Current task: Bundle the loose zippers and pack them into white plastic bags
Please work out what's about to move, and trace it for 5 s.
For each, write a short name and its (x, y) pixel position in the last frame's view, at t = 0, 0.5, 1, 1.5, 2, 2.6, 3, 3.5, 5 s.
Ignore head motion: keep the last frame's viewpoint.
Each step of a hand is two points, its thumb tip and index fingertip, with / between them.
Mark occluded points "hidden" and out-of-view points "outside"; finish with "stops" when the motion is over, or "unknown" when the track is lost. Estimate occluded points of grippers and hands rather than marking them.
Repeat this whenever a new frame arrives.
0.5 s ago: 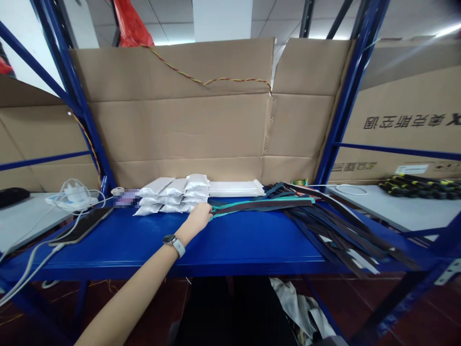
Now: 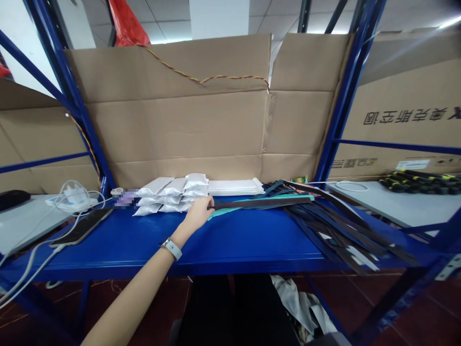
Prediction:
dark brown zipper: (262, 203) (259, 208) (261, 208) (225, 223) (221, 222) (196, 231) (193, 233) (185, 237) (236, 236)
left hand: (214, 211)/(215, 208) (221, 229)/(221, 227) (235, 247)/(238, 249) (185, 220)/(185, 222) (158, 215)/(157, 213) (239, 247)/(238, 252) (235, 248)/(234, 256) (233, 251)/(229, 257) (183, 223)/(190, 226)

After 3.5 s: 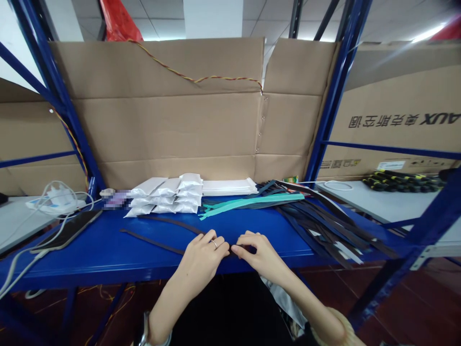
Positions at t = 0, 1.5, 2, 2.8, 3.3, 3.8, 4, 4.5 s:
dark brown zipper: (180, 237) (231, 235) stops
light mint green zipper: (251, 201) (251, 201) (252, 200) (245, 207) (244, 209) (246, 210) (248, 220) (213, 217)
left hand: (227, 251)/(224, 257) (176, 224)/(184, 227) (200, 215)/(204, 218) (228, 243)/(227, 252) (222, 242)/(220, 252) (219, 239)/(216, 250) (207, 232)/(203, 243) (152, 216)/(150, 220)
right hand: (232, 246)/(242, 259) (295, 212)/(295, 213) (282, 217)/(282, 217) (234, 244)/(235, 255) (233, 245)/(233, 253) (240, 237)/(240, 244) (248, 230)/(247, 237) (270, 217)/(269, 222)

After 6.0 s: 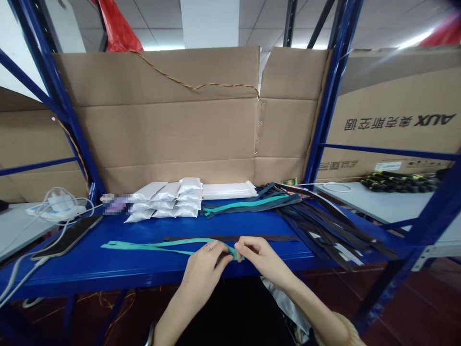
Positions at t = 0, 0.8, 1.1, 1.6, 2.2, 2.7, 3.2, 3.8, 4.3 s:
light mint green zipper: (173, 245) (174, 247) (205, 237) (233, 218) (237, 235) stops
teal green zipper: (245, 204) (245, 204) (245, 204) (245, 204) (245, 204) (248, 204) (250, 203) (250, 216) (249, 219)
left hand: (231, 256)/(231, 261) (213, 249)/(216, 250) (200, 238)/(199, 242) (167, 228)/(166, 233) (170, 233)/(167, 237) (205, 210)/(211, 210) (207, 200)/(210, 198) (226, 245)/(229, 249) (227, 249)/(229, 253)
right hand: (236, 244)/(241, 260) (240, 242)/(246, 257) (256, 228)/(263, 244) (296, 210)/(300, 221) (302, 219)/(305, 222) (288, 222)/(288, 224) (279, 226)/(277, 229) (232, 252)/(234, 262) (234, 249)/(240, 259)

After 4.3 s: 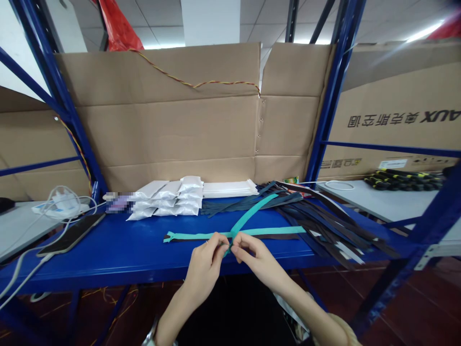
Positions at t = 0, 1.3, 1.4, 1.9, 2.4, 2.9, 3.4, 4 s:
teal green zipper: (246, 216) (194, 224) (191, 228) (168, 245) (170, 247) (167, 246) (171, 251) (172, 252)
left hand: (225, 245)/(228, 250) (118, 223)/(116, 221) (115, 224)/(114, 222) (206, 236)/(206, 241) (230, 251)/(229, 254) (225, 248)/(228, 254) (225, 252)/(226, 253) (223, 251)/(223, 253)
right hand: (232, 246)/(239, 256) (271, 222)/(273, 229) (266, 228)/(269, 236) (242, 242)/(248, 251) (236, 243)/(238, 257) (232, 248)/(247, 253) (231, 247)/(239, 257) (232, 246)/(239, 261)

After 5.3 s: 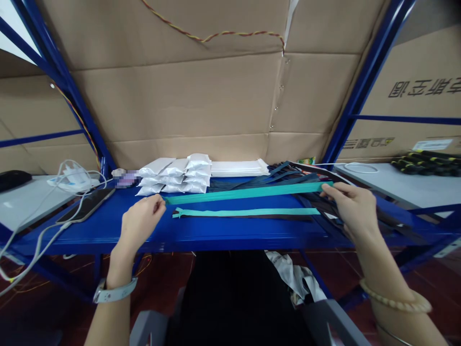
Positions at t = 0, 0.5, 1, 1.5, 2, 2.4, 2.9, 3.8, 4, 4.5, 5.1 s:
teal green zipper: (249, 193) (245, 211) stops
dark gray-blue zipper: hidden hidden (265, 183) (270, 181) (259, 187) (260, 193) (223, 198) (183, 218) (182, 221) stops
left hand: (163, 205)/(161, 211) (177, 202)/(175, 205) (220, 192)/(220, 193) (218, 185)/(221, 188) (237, 224)/(238, 232) (219, 214)/(216, 224) (152, 195)/(150, 200) (238, 233)/(243, 226) (241, 232)/(245, 231) (238, 231)/(241, 236) (225, 224)/(225, 234)
right hand: (325, 187)/(321, 196) (315, 194)/(323, 192) (302, 197)/(305, 196) (272, 207)/(270, 210) (243, 226)/(247, 236) (254, 216)/(255, 221) (300, 198)/(300, 202) (247, 229)/(248, 236) (243, 229)/(245, 237) (243, 229)/(249, 232) (239, 229)/(246, 247)

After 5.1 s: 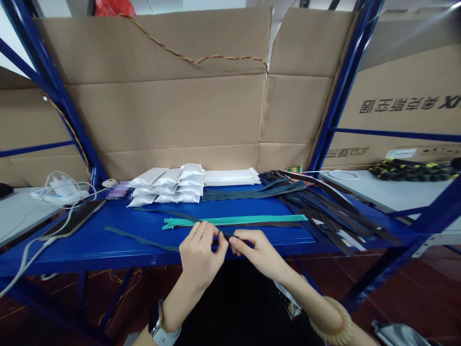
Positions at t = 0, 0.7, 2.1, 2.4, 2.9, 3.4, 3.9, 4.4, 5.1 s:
dark gray-blue zipper: (173, 232) (222, 205) (230, 225) stops
dark gray-blue zipper: hidden hidden (253, 195) (255, 195) (259, 206) (257, 206) (223, 211) (213, 215) (186, 220)
left hand: (217, 234)/(217, 244) (145, 209)/(142, 214) (204, 203)/(208, 204) (210, 203)/(214, 201) (229, 237)/(230, 237) (232, 237)/(234, 243) (166, 205)/(165, 208) (146, 205)/(143, 200) (232, 236)/(232, 243)
right hand: (230, 238)/(237, 256) (292, 200)/(296, 213) (285, 207)/(290, 209) (276, 212)/(279, 214) (235, 237)/(231, 243) (241, 239)/(245, 248) (275, 211)/(283, 222) (280, 211)/(288, 221) (240, 228)/(246, 247)

